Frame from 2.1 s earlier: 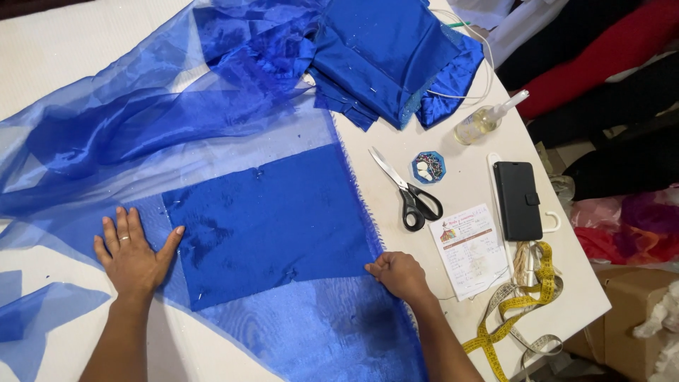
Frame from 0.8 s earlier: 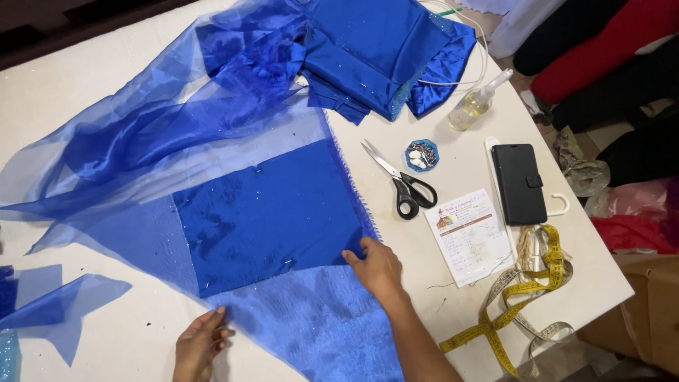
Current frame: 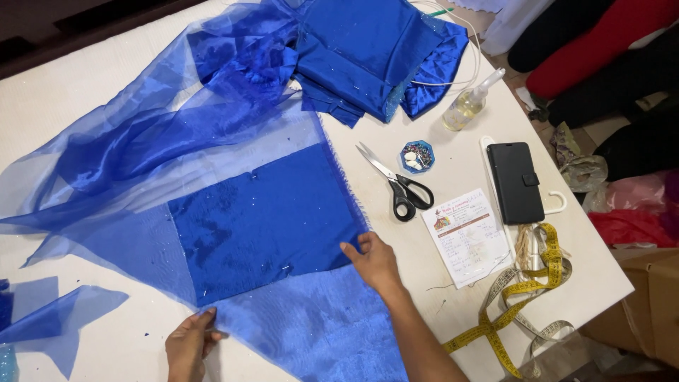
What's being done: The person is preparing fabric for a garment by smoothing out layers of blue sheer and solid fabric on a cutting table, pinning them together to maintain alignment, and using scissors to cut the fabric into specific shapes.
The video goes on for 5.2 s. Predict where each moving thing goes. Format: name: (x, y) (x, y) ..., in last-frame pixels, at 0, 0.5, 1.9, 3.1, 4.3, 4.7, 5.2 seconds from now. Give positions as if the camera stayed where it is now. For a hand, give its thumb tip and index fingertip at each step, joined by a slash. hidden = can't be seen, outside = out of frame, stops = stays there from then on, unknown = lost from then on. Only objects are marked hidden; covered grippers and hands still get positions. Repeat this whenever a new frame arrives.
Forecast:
left hand: (214, 309)/(212, 313) (201, 305)/(199, 309) (185, 296)/(186, 304) (185, 295)/(185, 301) (179, 296)/(180, 300) stops
right hand: (342, 243)/(358, 242) (345, 240)/(349, 238) (339, 232)/(347, 226) (344, 225)/(352, 227) (339, 228)/(349, 228) (374, 216)/(367, 214) (362, 224)/(360, 228)

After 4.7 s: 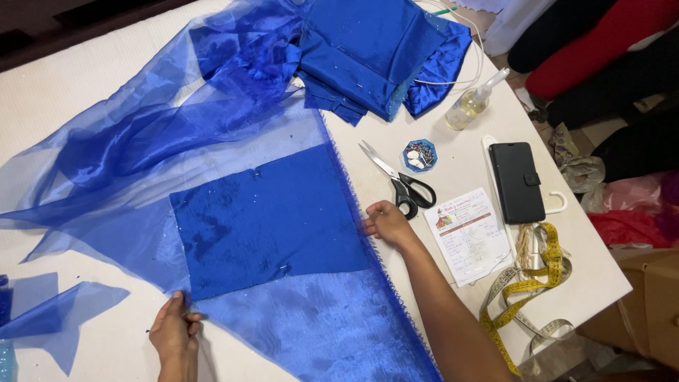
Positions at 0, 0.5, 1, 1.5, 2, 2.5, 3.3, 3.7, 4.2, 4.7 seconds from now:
left hand: (180, 292)/(182, 297) (180, 293)/(182, 298) (182, 293)/(183, 298) (186, 299)/(182, 299) (175, 315)/(178, 304) (177, 307)/(184, 308) (219, 331)/(219, 324) (224, 333)/(217, 326) (217, 310)/(208, 323) (195, 288)/(196, 293)
right hand: (376, 215)/(369, 212) (364, 222)/(362, 226) stops

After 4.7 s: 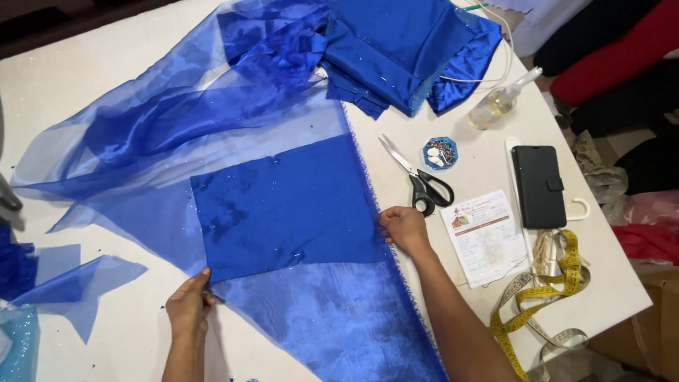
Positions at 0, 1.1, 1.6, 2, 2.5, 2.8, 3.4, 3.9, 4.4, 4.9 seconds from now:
sheer blue organza fabric: (230, 141) (229, 144) (243, 140) (245, 141) (240, 142) (239, 142) (240, 144) (239, 139) stops
left hand: (208, 269)/(208, 274) (245, 201)/(237, 191) (351, 118)/(357, 119) (337, 128)/(344, 124) (344, 123)/(350, 130) (345, 136)/(339, 132) (348, 126)/(349, 124) (347, 126)/(358, 104) (347, 151)/(350, 139) (340, 149)/(346, 129)
right hand: (381, 219)/(379, 221) (382, 238)/(384, 240) (396, 276)/(398, 277) (405, 284)/(397, 284) (397, 291)/(405, 300) (398, 287)/(405, 299) (406, 287)/(414, 293) (406, 293)/(427, 288) (362, 253)/(380, 241) (366, 243)/(377, 250)

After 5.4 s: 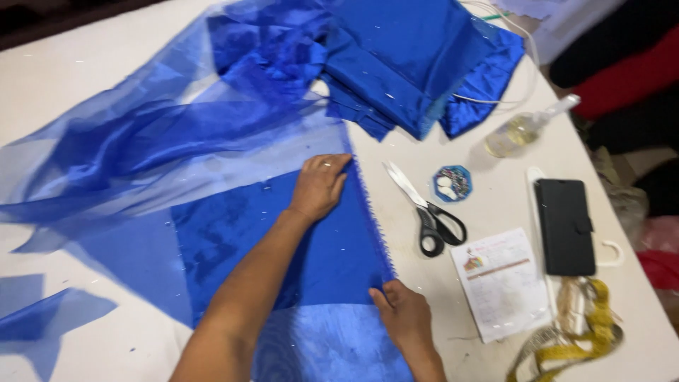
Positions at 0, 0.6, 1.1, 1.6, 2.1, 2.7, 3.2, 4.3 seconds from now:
sheer blue organza fabric: (221, 166) (205, 168) (215, 165) (217, 166) (220, 165) (221, 163) stops
left hand: (345, 177)/(351, 157) (168, 241)/(159, 225) (190, 242)/(163, 221) (192, 241)/(163, 220) (170, 243)/(149, 222) (166, 297)/(163, 303) (160, 294)/(158, 307) (240, 241)/(233, 229)
right hand: (372, 291)/(383, 299) (373, 293)/(388, 294) (372, 290)/(383, 301) (370, 289)/(382, 294) (372, 254)/(380, 255) (379, 231)/(377, 236) (382, 230)/(378, 236) (395, 270)/(391, 272)

